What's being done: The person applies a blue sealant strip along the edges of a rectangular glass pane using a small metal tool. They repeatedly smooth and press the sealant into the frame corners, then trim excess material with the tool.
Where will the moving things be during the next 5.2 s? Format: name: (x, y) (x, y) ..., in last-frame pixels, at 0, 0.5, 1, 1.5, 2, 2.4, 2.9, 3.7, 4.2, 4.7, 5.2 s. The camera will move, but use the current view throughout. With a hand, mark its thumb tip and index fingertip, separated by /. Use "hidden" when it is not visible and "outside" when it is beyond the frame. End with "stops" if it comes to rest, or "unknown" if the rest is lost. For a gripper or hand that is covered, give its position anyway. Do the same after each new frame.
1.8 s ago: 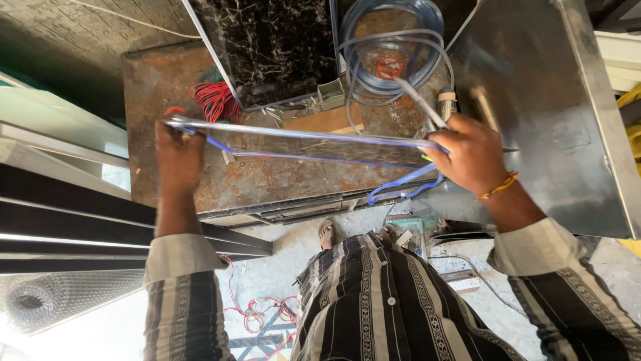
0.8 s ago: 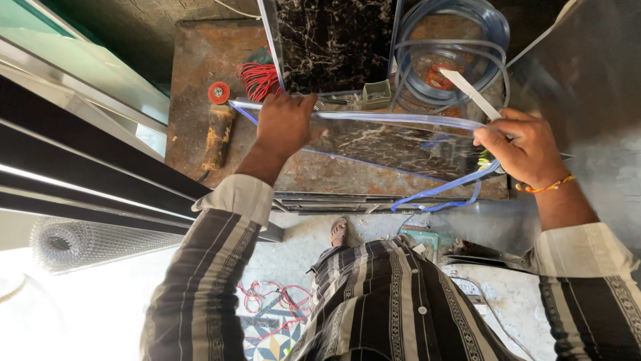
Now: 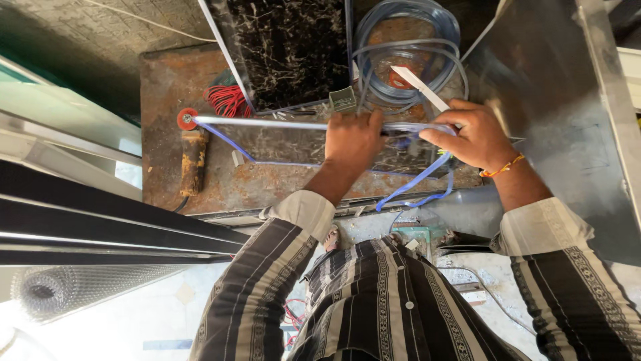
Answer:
black marble-patterned glass pane: (316, 144) (342, 152) (369, 158) (390, 160) (412, 165) (418, 162) (389, 159) (372, 159) (370, 164) (364, 166) (358, 158)
blue sealant strip: (406, 127) (450, 144) (524, 144) (549, 143) (573, 152) (583, 160) (559, 153) (558, 162) (555, 161) (553, 160) (561, 166)
small metal knife with yellow-green charm: (423, 90) (466, 95) (584, 94) (582, 94) (571, 110) outside (599, 170) (552, 165) (558, 185) (568, 143) (563, 177)
left hand: (380, 143)/(373, 114) (422, 156)/(419, 122) (455, 162)/(451, 134) (496, 150)/(499, 127) (530, 153)/(538, 132) (545, 154)/(559, 125) (539, 149)/(534, 139) (528, 157)/(528, 148) (531, 155)/(528, 147) (533, 163)/(530, 152) (533, 155)/(530, 144)
right hand: (424, 136)/(431, 129) (475, 155)/(472, 133) (579, 153)/(571, 135) (592, 152)/(581, 133) (590, 161)/(582, 141) outside (580, 199)/(610, 168) (533, 202)/(555, 172) (556, 218)/(571, 189) (563, 171)/(569, 163) (548, 208)/(572, 180)

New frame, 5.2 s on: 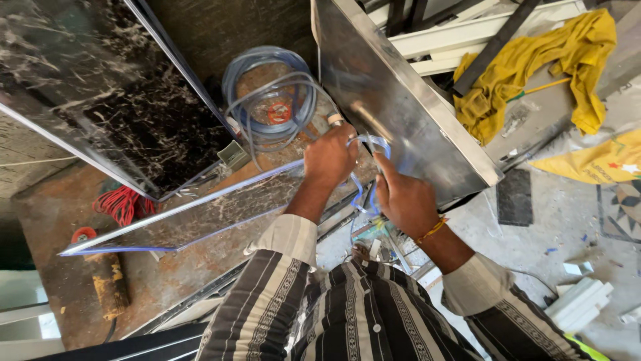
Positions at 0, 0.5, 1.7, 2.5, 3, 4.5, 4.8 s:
black marble-patterned glass pane: (220, 209) (219, 210) (220, 203) (221, 202) (230, 204) (204, 168) (69, 268)
blue sealant strip: (379, 141) (377, 139) (367, 133) (364, 133) (367, 149) (199, 101) (28, 235)
small metal knife with yellow-green charm: (373, 151) (363, 146) (357, 138) (368, 114) (356, 120) (296, 100) (37, 153)
left hand: (357, 142)/(350, 135) (354, 138)/(347, 132) (349, 132)/(345, 127) (353, 135)/(348, 127) (351, 142)/(350, 129) (149, 211)/(134, 206) (18, 279)/outside
right hand: (378, 179)/(378, 151) (370, 184)/(370, 156) (361, 167)/(360, 140) (369, 141)/(366, 124) (364, 143)/(366, 138) (260, 126)/(272, 110) (93, 226)/(89, 213)

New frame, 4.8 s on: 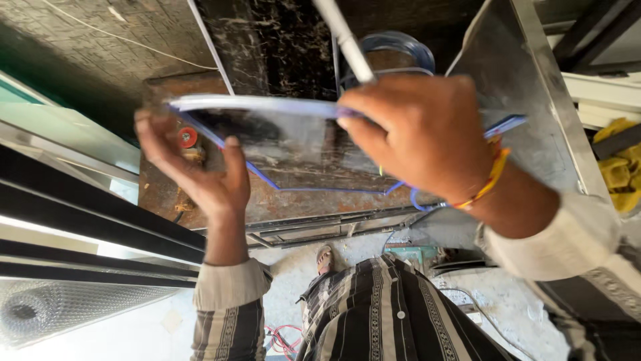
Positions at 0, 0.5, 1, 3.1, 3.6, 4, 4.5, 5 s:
black marble-patterned glass pane: (306, 145) (342, 152) (346, 148) (333, 156) (342, 152) (344, 139) (353, 139) (362, 135)
blue sealant strip: (295, 105) (306, 162) (327, 170) (404, 89) (446, 74) (535, 49) (579, 34) (597, 44)
small metal knife with yellow-green charm: (346, 42) (379, 115) (435, 144) hidden hidden hidden outside outside
left hand: (225, 139)/(152, 130) (249, 129)/(211, 84) (249, 128)/(210, 88) (314, 137)/(282, 75) (384, 118)/(350, 69) (435, 114)/(409, 58) (473, 99)/(469, 53) (488, 90)/(532, 38)
right hand: (339, 121)/(345, 109) (378, 191)/(394, 184) (419, 213)/(435, 202) unknown

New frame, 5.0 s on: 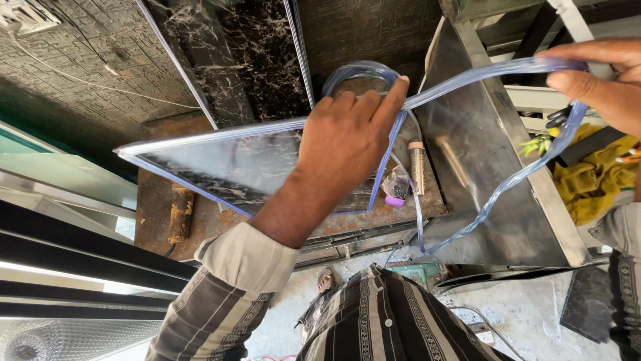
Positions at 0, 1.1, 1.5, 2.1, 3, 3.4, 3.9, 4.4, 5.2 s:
black marble-patterned glass pane: (275, 168) (261, 149) (252, 147) (246, 145) (249, 147) (244, 147) (249, 142) (245, 147) (240, 145)
blue sealant strip: (471, 76) (415, 106) (417, 93) (409, 91) (409, 94) (405, 93) (402, 91) (384, 133) (399, 113)
small metal knife with yellow-green charm: (573, 22) (474, 107) (397, 92) (385, 90) (386, 96) (381, 83) (382, 91) (397, 53) (410, 82)
left hand: (381, 121)/(399, 79) (385, 84)/(376, 75) (380, 80)/(371, 72) (377, 76)/(368, 70) (379, 78)/(367, 75) (376, 80)/(364, 76) (375, 80)/(364, 76) (375, 83)/(363, 79) (377, 82)/(363, 74)
right hand: (555, 84)/(546, 62) (468, 150)/(493, 109) (401, 150)/(406, 109) (390, 153)/(393, 108) (391, 158)/(392, 116) (386, 144)/(384, 100) (382, 141)/(382, 94) (396, 123)/(395, 84) (409, 121)/(420, 73)

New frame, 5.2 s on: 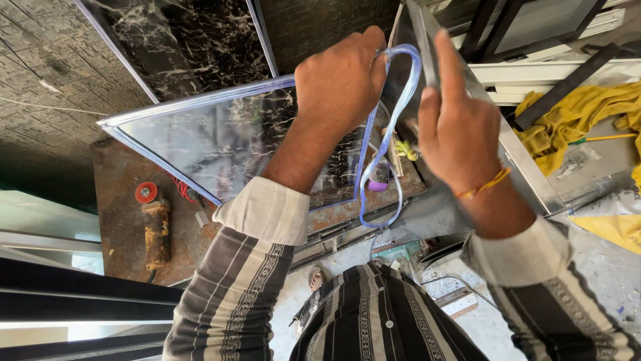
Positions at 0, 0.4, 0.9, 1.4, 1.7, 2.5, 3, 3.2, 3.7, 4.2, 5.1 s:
black marble-patterned glass pane: (250, 138) (250, 137) (248, 137) (255, 143) (252, 142) (260, 150) (267, 148) (269, 148) (289, 148) (303, 149) (318, 154)
blue sealant strip: (411, 85) (409, 62) (405, 63) (390, 106) (386, 106) (386, 105) (387, 111) (390, 121) (402, 120) (411, 115) (420, 119)
small metal knife with yellow-green charm: (427, 50) (393, 57) (392, 55) (391, 57) (392, 71) (396, 57) (399, 90) (407, 77) (432, 87) (456, 85) (453, 90)
left hand: (386, 57)/(371, 51) (381, 52)/(368, 45) (376, 57)/(370, 51) (378, 57)/(375, 52) (380, 58)/(372, 52) (388, 67)/(379, 65) (391, 69)/(382, 65) (395, 75)/(390, 70) (390, 86)/(399, 75) (398, 83)/(408, 72) (406, 88)/(414, 77)
right hand: (427, 90)/(438, 40) (401, 122)/(403, 78) (398, 115)/(398, 69) (397, 110)/(396, 65) (394, 115)/(396, 67) (388, 126)/(407, 85) (391, 134)/(407, 91) (418, 128)/(419, 89) (454, 115)/(435, 84) (468, 107)/(443, 79) (493, 114)/(458, 87)

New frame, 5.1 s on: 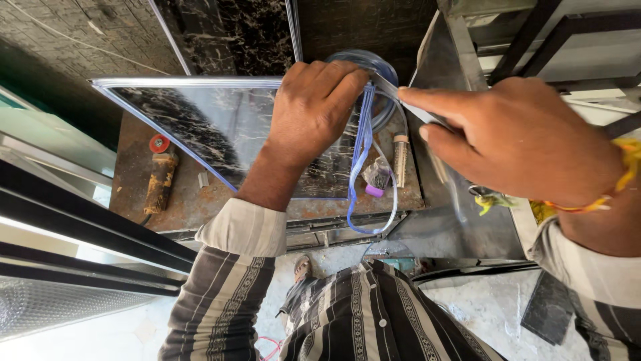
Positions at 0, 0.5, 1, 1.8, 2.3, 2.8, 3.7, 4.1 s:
black marble-patterned glass pane: (255, 130) (259, 140) (261, 141) (287, 134) (299, 150) (274, 231) (207, 54) (213, 40)
blue sealant strip: (365, 120) (371, 128) (375, 130) (383, 120) (371, 142) (374, 223) (297, 30) (307, 18)
small metal knife with yellow-green charm: (401, 97) (409, 102) (457, 72) (414, 136) (380, 147) hidden hidden hidden
left hand: (357, 86)/(362, 76) (362, 93)/(367, 85) (366, 102)/(368, 94) (358, 106)/(381, 64) (342, 128)/(349, 82) (192, 196)/(184, 195) (131, 58)/(126, 53) (151, 56)/(150, 58)
right hand: (433, 130)/(409, 96) (434, 136)/(406, 97) (483, 121)/(449, 82) (421, 164)/(407, 155) (364, 186)/(368, 161) (358, 201)/(350, 193) (273, 63)/(290, 50) (280, 66)/(297, 67)

